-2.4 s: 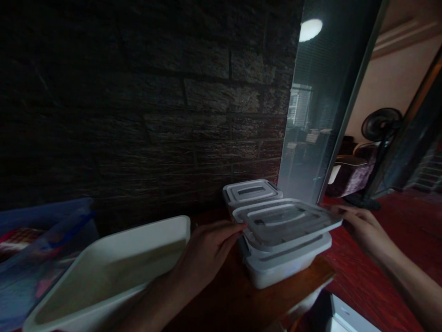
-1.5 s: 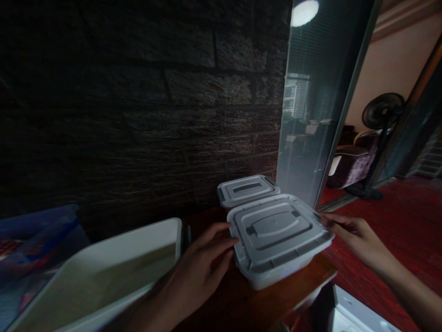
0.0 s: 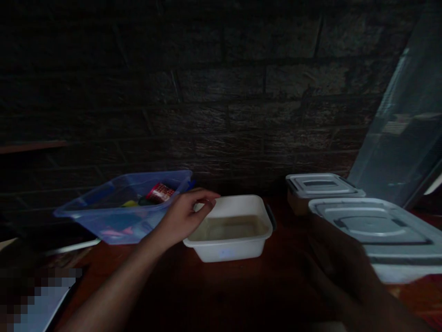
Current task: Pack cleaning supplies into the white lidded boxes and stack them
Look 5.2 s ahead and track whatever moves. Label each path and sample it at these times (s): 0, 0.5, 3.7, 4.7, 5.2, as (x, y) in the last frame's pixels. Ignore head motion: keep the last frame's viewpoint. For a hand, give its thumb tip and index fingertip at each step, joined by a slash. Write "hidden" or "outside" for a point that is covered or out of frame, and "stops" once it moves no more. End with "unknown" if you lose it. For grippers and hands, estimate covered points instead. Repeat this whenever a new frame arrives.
left hand: (216, 202)/(223, 200) (206, 205)/(211, 198) (145, 201)/(145, 199) (132, 194)/(135, 166) (138, 179)/(140, 179)
right hand: (302, 262)/(290, 226) (254, 197)/(253, 194) (142, 191)/(147, 188) (144, 165)/(150, 165) (147, 173)/(158, 179)

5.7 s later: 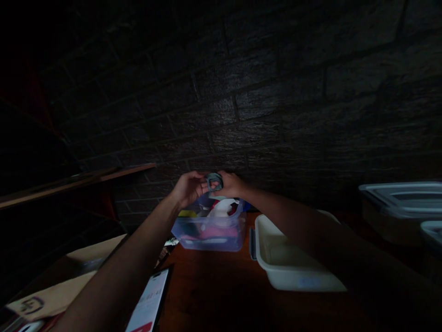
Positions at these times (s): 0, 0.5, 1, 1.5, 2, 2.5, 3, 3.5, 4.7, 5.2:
teal cleaning cloth: (215, 182) (234, 180) (314, 215) (301, 205) (310, 214) (302, 212) (298, 195) (303, 204) (295, 202) (292, 195)
left hand: (203, 177)/(212, 175) (229, 171)/(226, 172) (302, 185)/(300, 196) (304, 191)/(302, 197) (302, 207)/(301, 205) (285, 183)/(280, 177) (289, 187)/(280, 174) (278, 181)/(276, 180) (247, 172)/(251, 176) (245, 170)/(250, 174)
right hand: (211, 191)/(215, 178) (239, 158)/(238, 166) (305, 162)/(309, 164) (297, 181)/(301, 190) (301, 201)/(297, 197) (300, 195)/(289, 200) (296, 183)/(296, 186) (301, 173)/(296, 175) (332, 151)/(324, 163) (334, 151)/(332, 168)

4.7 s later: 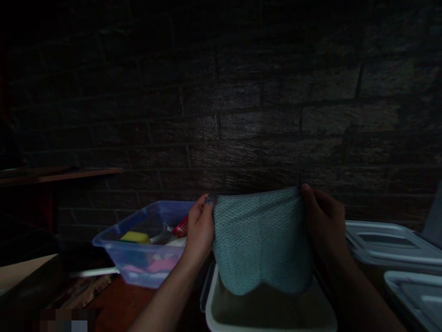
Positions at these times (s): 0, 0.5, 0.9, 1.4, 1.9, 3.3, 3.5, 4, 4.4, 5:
teal cleaning cloth: (262, 240) (260, 230) (260, 235) (265, 236) (261, 238) (257, 231) (258, 231) (259, 226) (263, 217) (261, 240)
left hand: (216, 197)/(220, 202) (214, 195)/(219, 200) (215, 193)/(219, 195) (220, 197)/(223, 202) (225, 198)/(228, 197) (222, 198)/(226, 199) (221, 195)/(223, 193) (220, 195)/(222, 195) (213, 191)/(214, 191) (223, 195)/(225, 199)
right hand: (303, 187)/(296, 197) (305, 187)/(304, 204) (314, 185)/(306, 203) (314, 186)/(309, 203) (301, 189)/(297, 203) (304, 187)/(299, 192) (303, 186)/(301, 188) (308, 184)/(305, 191) (310, 184)/(305, 186) (290, 192)/(290, 202)

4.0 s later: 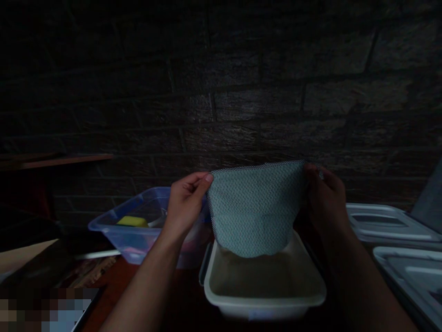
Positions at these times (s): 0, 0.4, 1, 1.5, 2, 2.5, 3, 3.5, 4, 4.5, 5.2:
teal cleaning cloth: (255, 208) (259, 199) (257, 222) (263, 208) (260, 205) (262, 200) (266, 235) (244, 244) (245, 232) (258, 210) (262, 208)
left hand: (214, 178)/(217, 179) (207, 174)/(209, 175) (218, 178)/(220, 183) (223, 181)/(223, 189) (223, 181)/(220, 181) (221, 181)/(219, 187) (246, 204)/(253, 204) (236, 193)/(237, 207) (213, 176)/(213, 192) (210, 176)/(210, 187) (210, 175)/(213, 184)
right hand: (307, 166)/(303, 174) (308, 166)/(303, 168) (288, 174)/(287, 185) (305, 166)/(302, 181) (315, 162)/(307, 180) (309, 163)/(310, 182) (271, 191)/(270, 209) (255, 208)/(253, 196) (266, 216)/(269, 222) (302, 165)/(295, 178) (311, 162)/(306, 182)

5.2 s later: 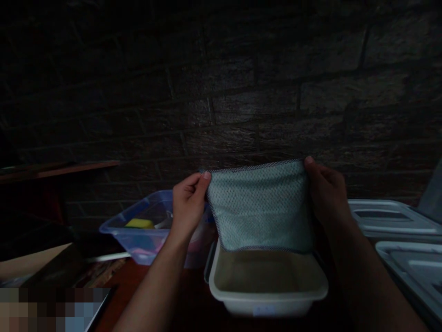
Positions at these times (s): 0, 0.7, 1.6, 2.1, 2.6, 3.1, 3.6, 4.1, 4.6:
teal cleaning cloth: (261, 206) (253, 205) (256, 218) (262, 206) (257, 204) (247, 197) (250, 197) (259, 225) (256, 251)
left hand: (210, 176)/(213, 184) (204, 172)/(209, 175) (214, 184)/(210, 177) (231, 201)/(226, 169) (227, 190)/(224, 181) (210, 182)/(207, 177) (212, 184)/(212, 186) (222, 218)/(219, 215) (218, 244)/(218, 244)
right hand: (307, 160)/(304, 179) (304, 160)/(301, 179) (300, 172)/(297, 178) (295, 169)/(295, 162) (288, 181)/(297, 159) (288, 179)/(286, 173) (293, 179)/(296, 182) (300, 215)/(306, 208) (302, 253)/(296, 247)

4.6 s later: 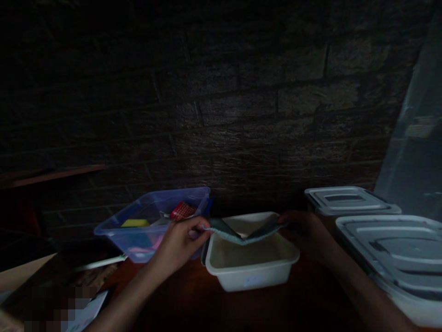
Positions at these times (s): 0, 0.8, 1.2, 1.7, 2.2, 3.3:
teal cleaning cloth: (244, 235) (245, 223) (241, 221) (241, 216) (244, 234) (254, 252)
left hand: (211, 232)/(211, 233) (236, 206)/(231, 188) (224, 223)/(226, 216) (213, 209)/(210, 194) (218, 215)/(217, 203) (229, 237)/(242, 234)
right hand: (280, 233)/(276, 229) (238, 202)/(248, 207) (266, 188)/(267, 192) (273, 200)/(274, 204) (273, 216)/(273, 217) (273, 226)/(268, 228)

